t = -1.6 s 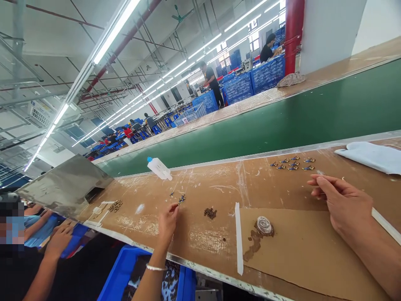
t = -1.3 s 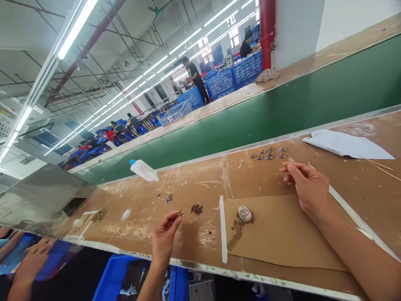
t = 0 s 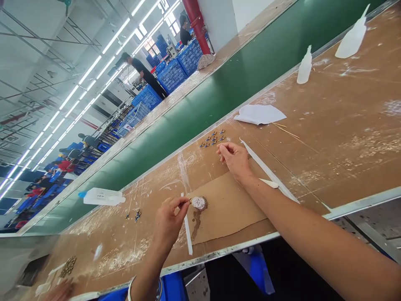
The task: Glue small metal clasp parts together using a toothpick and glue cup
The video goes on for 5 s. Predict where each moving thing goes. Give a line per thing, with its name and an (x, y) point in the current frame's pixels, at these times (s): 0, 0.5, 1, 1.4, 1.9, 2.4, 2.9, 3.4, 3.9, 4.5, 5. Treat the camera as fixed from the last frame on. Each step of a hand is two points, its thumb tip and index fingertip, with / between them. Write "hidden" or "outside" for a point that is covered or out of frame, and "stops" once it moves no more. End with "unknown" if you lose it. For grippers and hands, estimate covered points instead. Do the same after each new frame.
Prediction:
small metal clasp: (190, 201) (192, 200) (194, 198) (183, 207) (170, 240) (175, 235) (176, 234) (177, 233) (171, 235) (169, 236) (180, 187)
wooden toothpick: (221, 144) (220, 144) (220, 144) (220, 144) (221, 146) (221, 146) (220, 146) (220, 146) (219, 146) (217, 148) (201, 164)
left hand: (187, 202)/(189, 204) (191, 202)/(192, 205) (192, 200)/(194, 203) (181, 210)/(181, 212) (169, 242)/(168, 242) (174, 237)/(174, 239) (174, 236)/(175, 238) (175, 235)/(177, 237) (170, 242)/(170, 240) (161, 263)/(174, 247) (180, 192)/(180, 193)
right hand: (221, 147)/(217, 149) (221, 146)/(217, 149) (221, 146)/(217, 150) (221, 146)/(217, 149) (221, 149)/(218, 150) (221, 150)/(217, 151) (221, 150)/(217, 151) (222, 150)/(217, 151) (220, 150)/(217, 150) (216, 150)/(215, 153) (201, 165)/(200, 166)

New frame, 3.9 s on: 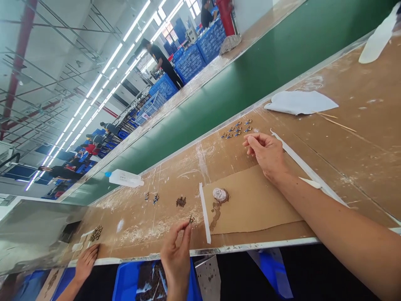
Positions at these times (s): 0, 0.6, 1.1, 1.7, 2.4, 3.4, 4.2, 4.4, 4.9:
small metal clasp: (191, 220) (196, 219) (206, 175) (217, 165) (213, 143) (222, 143) stops
wooden toothpick: (248, 135) (246, 137) (227, 153) (221, 162) (228, 148) (237, 147) stops
left hand: (189, 227)/(189, 225) (186, 245)/(198, 232) (203, 179)/(202, 180) (214, 165)/(213, 168) (215, 142)/(211, 146) (173, 212)/(178, 211) (180, 215)/(184, 218) (191, 221)/(194, 226) (186, 223)/(192, 221)
right hand: (249, 139)/(244, 140) (245, 138)/(242, 142) (227, 154)/(224, 155) (221, 164)/(220, 168) (228, 149)/(226, 154) (236, 150)/(236, 151) stops

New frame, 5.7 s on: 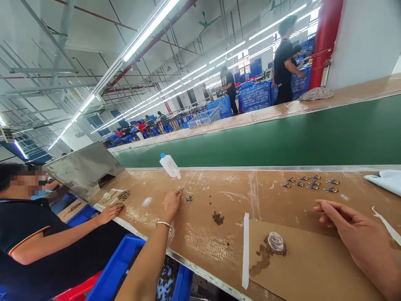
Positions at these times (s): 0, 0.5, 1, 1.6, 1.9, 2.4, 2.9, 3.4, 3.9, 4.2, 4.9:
small metal clasp: (180, 191) (178, 197) (196, 216) (258, 237) (275, 237) (313, 232) (315, 232) (314, 233) (323, 239) (269, 244) (248, 245)
wooden toothpick: (318, 201) (317, 200) (321, 200) (325, 198) (327, 197) (328, 197) (330, 196) (328, 196) (329, 196) (327, 198) (326, 199)
left hand: (182, 194)/(180, 193) (180, 196)/(177, 195) (193, 215)/(194, 215) (239, 236)/(233, 232) (248, 236)/(243, 233) (276, 226)/(276, 231) (279, 226)/(278, 233) (277, 227)/(276, 234) (280, 232)/(278, 240) (242, 235)/(237, 238) (230, 242)/(226, 243)

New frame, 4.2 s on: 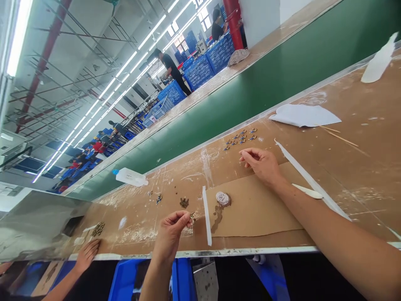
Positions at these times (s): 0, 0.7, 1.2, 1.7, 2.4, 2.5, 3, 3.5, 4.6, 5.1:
small metal clasp: (192, 217) (192, 221) (194, 219) (195, 218) (189, 225) (191, 229) (219, 273) (222, 275) (224, 264) (223, 259)
wooden toothpick: (242, 151) (242, 153) (242, 152) (243, 152) (243, 149) (243, 148) (221, 268) (226, 272) (227, 261) (227, 255)
left hand: (190, 215)/(191, 218) (191, 223)/(191, 225) (193, 220)/(193, 222) (193, 219)/(193, 222) (187, 233)/(187, 232) (188, 241)/(188, 238) outside/(219, 291) (214, 283)/(219, 290) (218, 271)/(220, 274) (219, 268)/(218, 270)
right hand: (242, 153)/(240, 158) (243, 155)/(241, 158) (243, 154)/(241, 158) (244, 155)/(241, 158) (244, 152)/(241, 154) (244, 153)/(241, 153) (228, 272)/(220, 273) (233, 278)/(224, 278) (234, 267)/(226, 270) (236, 266)/(227, 267)

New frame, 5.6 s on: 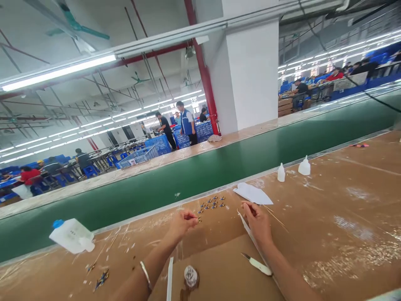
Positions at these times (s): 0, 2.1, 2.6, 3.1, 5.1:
small metal clasp: (200, 219) (231, 207) stops

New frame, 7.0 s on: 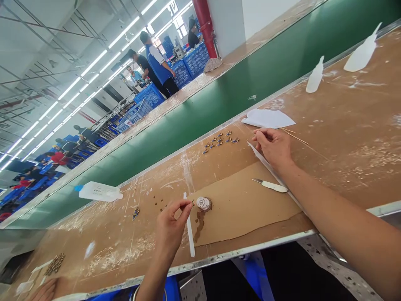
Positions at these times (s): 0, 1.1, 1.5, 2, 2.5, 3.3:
small metal clasp: (193, 202) (206, 196) (207, 198) (169, 231) (176, 224) (208, 197)
left hand: (190, 205)/(191, 208) (198, 198)/(199, 203) (198, 201)/(200, 206) (170, 232)/(169, 231) (177, 226)/(176, 225) (201, 197)/(202, 201)

